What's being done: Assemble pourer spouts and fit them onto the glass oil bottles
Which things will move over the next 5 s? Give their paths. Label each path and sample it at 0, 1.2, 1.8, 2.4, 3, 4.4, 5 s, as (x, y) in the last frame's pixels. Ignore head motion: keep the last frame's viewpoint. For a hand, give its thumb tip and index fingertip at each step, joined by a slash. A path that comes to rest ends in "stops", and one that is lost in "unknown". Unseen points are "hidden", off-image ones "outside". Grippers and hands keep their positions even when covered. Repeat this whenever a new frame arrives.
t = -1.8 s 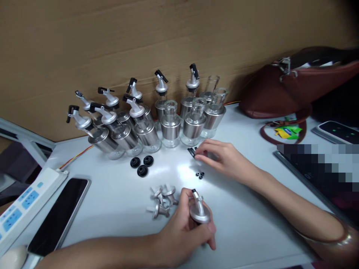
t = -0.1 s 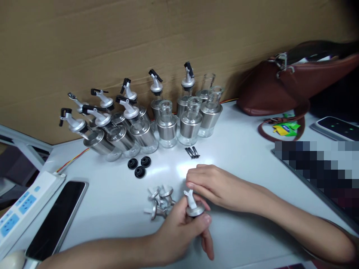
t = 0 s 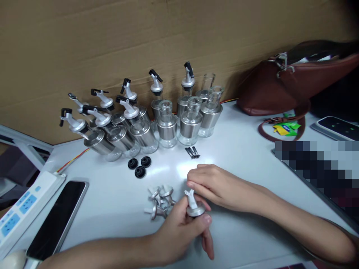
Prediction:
silver pourer spout: (194, 206) (199, 221) (199, 220) (199, 218) (196, 211) (185, 208) (193, 222)
small black spout cap: hidden (204, 165) (201, 174) hidden hidden hidden hidden
black rubber stopper: (196, 217) hidden hidden hidden hidden (175, 204) (182, 219)
left hand: (210, 213)/(205, 213) (224, 234)/(211, 224) (224, 235)/(212, 224) (224, 233)/(211, 223) (217, 227)/(203, 206) (178, 232)/(162, 226) (178, 225)/(170, 233)
right hand: (186, 184)/(204, 199) (206, 165)/(203, 168) (205, 177)/(196, 176) (198, 175)/(194, 178) (187, 206)/(198, 198) (192, 204)/(189, 200) (205, 225)/(192, 216)

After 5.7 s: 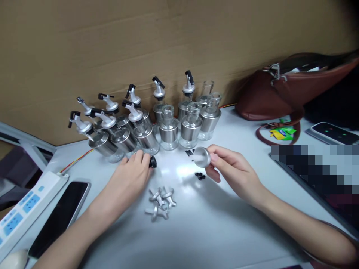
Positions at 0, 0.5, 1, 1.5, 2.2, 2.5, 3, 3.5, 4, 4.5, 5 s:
silver pourer spout: (201, 158) (198, 159) (198, 157) (199, 156) (199, 156) (199, 156) (198, 157) (192, 161) (179, 183) (172, 194) (172, 194)
black rubber stopper: (153, 161) (177, 167) (184, 168) (165, 153) (170, 169) (168, 170) (147, 163) stops
left hand: (147, 167)/(145, 171) (159, 168)/(167, 163) (161, 170)/(175, 166) (152, 164)/(163, 161) (158, 168)/(173, 165) (163, 169)/(169, 167) (143, 161)/(146, 163) (145, 161)/(147, 167) (148, 159)/(149, 164) (148, 163)/(148, 163) (143, 164)/(149, 162)
right hand: (208, 154)/(206, 169) (204, 157)/(201, 167) (203, 156)/(201, 166) (205, 155)/(201, 165) (204, 155)/(201, 165) (204, 155)/(202, 165) (202, 155)/(201, 166) (196, 164)/(193, 169) (184, 191)/(185, 193) (181, 204)/(181, 204) (183, 191)/(182, 196)

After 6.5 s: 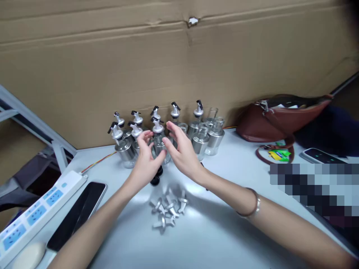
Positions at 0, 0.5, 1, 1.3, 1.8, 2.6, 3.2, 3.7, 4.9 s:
silver pourer spout: (158, 128) (158, 129) (160, 121) (180, 122) (187, 126) (204, 122) (202, 172) (197, 196) (188, 197)
black spout lever: (155, 120) (157, 122) (161, 112) (183, 110) (184, 116) (192, 141) (198, 160) (202, 187) (214, 155)
small black spout cap: hidden hidden hidden hidden hidden hidden (195, 160) (194, 179) (188, 180)
black rubber stopper: hidden hidden hidden hidden hidden hidden (205, 181) (193, 207) (181, 204)
left hand: (163, 150)/(152, 134) (162, 160)/(162, 136) (159, 163)/(163, 143) (159, 163)/(161, 140) (163, 162)/(160, 140) (165, 166)/(160, 144) (198, 191)/(198, 174) (196, 204)/(199, 197) (194, 208)/(191, 200)
right hand: (165, 137)/(164, 123) (155, 133)/(154, 128) (158, 123)/(156, 118) (179, 123)/(171, 120) (186, 126)/(180, 127) (204, 124)/(198, 120) (200, 180)/(199, 177) (206, 194)/(197, 179) (219, 159)/(213, 162)

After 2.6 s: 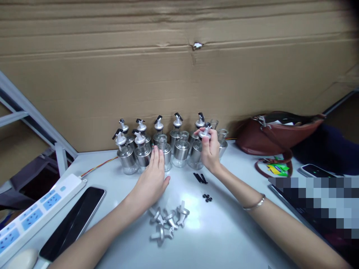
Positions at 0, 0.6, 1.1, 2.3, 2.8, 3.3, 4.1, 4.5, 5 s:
silver pourer spout: (205, 134) (203, 183) (197, 207) (188, 208) (184, 207) stops
black spout lever: (193, 151) (199, 171) (203, 198) (214, 166) (211, 179) (209, 178) (206, 181) (205, 178) (205, 178)
small black spout cap: hidden (196, 171) (194, 190) (189, 190) (187, 192) stops
black rubber stopper: hidden (206, 192) (193, 218) (182, 214) (177, 212) (176, 210) (175, 212) stops
left hand: (165, 174)/(162, 152) (198, 202)/(199, 185) (196, 216)/(200, 209) (194, 219)/(191, 211) (187, 224)/(191, 202) (184, 218)/(189, 198) (186, 220)/(187, 205) stops
right hand: (205, 136)/(200, 131) (200, 191)/(200, 188) (206, 205)/(198, 189) (219, 170)/(214, 174) (217, 173)/(212, 176) (215, 177)/(206, 179) (209, 184)/(204, 182) (205, 183)/(202, 184) (205, 181)/(202, 184)

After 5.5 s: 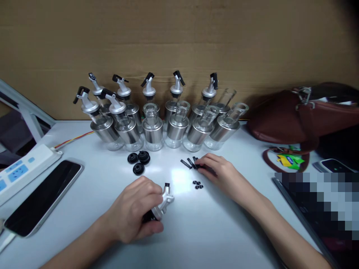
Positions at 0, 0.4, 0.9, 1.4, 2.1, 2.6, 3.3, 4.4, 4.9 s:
silver pourer spout: (162, 205) (163, 205) (165, 201) (177, 205) (178, 209) (176, 206) (164, 185) (166, 188) (167, 190)
small black spout cap: (167, 185) (167, 184) (170, 183) (178, 190) (190, 201) (190, 201) (200, 181) (198, 183) hidden
black rubber stopper: (149, 216) (149, 216) (154, 210) hidden hidden hidden (153, 178) (154, 182) (155, 183)
left hand: (163, 232)/(168, 205) (163, 230)/(169, 204) (166, 225)/(168, 202) (175, 226)/(173, 208) (178, 223)/(178, 207) (178, 216)/(179, 199) (159, 186)/(166, 184) (156, 189)/(164, 188) (157, 189)/(165, 188)
right hand: (200, 167)/(194, 166) (197, 168)/(194, 169) (194, 168)/(193, 169) (187, 194)/(175, 192) (196, 192)/(188, 204) (192, 201)/(192, 213) (202, 180)/(197, 187) (199, 191)/(193, 183) (196, 192)/(186, 183)

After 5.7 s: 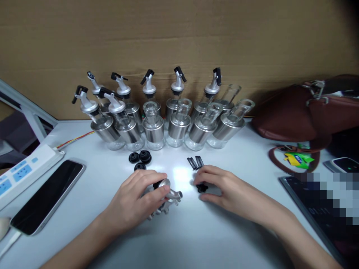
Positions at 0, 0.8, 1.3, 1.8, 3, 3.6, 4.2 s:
silver pourer spout: (169, 191) (183, 198) (184, 200) (184, 210) (175, 214) (179, 215) (191, 190)
black rubber stopper: (157, 185) (172, 199) (174, 200) (175, 208) (164, 213) (166, 214) (130, 153)
left hand: (160, 191)/(168, 189) (174, 209)/(175, 202) (172, 204)/(174, 199) (173, 208)/(174, 202) (158, 206)/(160, 209) (160, 218)/(159, 205) (128, 157)/(126, 154)
right hand: (200, 194)/(194, 186) (192, 203)/(188, 199) (182, 201)/(182, 204) (181, 205)/(188, 225) (184, 220)/(177, 211) (188, 220)/(187, 228) (203, 194)/(195, 199)

